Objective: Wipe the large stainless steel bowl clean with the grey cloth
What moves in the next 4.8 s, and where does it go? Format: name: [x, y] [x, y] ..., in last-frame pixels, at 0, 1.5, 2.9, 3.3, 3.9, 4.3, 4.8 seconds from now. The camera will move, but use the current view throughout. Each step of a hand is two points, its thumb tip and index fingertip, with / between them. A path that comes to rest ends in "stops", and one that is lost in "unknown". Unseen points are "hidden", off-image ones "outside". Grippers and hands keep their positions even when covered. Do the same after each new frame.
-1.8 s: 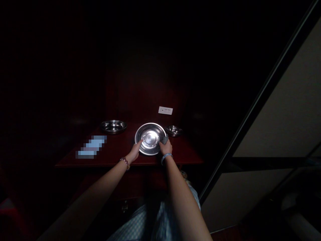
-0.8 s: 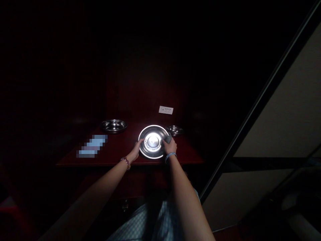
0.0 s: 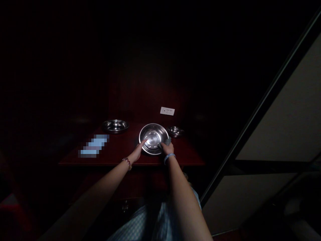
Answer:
grey cloth: [168, 142] [164, 141] hidden [167, 139] [159, 144] [160, 142] [155, 143]

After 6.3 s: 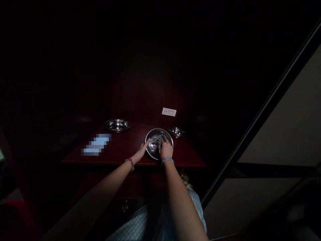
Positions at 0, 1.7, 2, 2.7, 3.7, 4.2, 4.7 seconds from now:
grey cloth: [160, 140] [159, 138] [151, 140] [158, 138] [160, 141] [150, 146] [155, 139]
right hand: [160, 145]/[161, 140] [159, 144]/[159, 139] [155, 145]/[153, 138] [159, 145]/[158, 139] [159, 145]/[160, 146] [153, 143]/[151, 145] [158, 140]/[158, 136]

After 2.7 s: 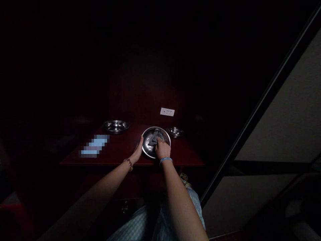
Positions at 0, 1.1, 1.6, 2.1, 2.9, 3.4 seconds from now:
grey cloth: [157, 138] [159, 141] [149, 146] [154, 139] [149, 141] [157, 137]
right hand: [158, 144]/[157, 139] [157, 145]/[158, 146] [151, 143]/[150, 145] [156, 140]/[157, 136] [151, 146]/[148, 143] [153, 148]/[154, 135]

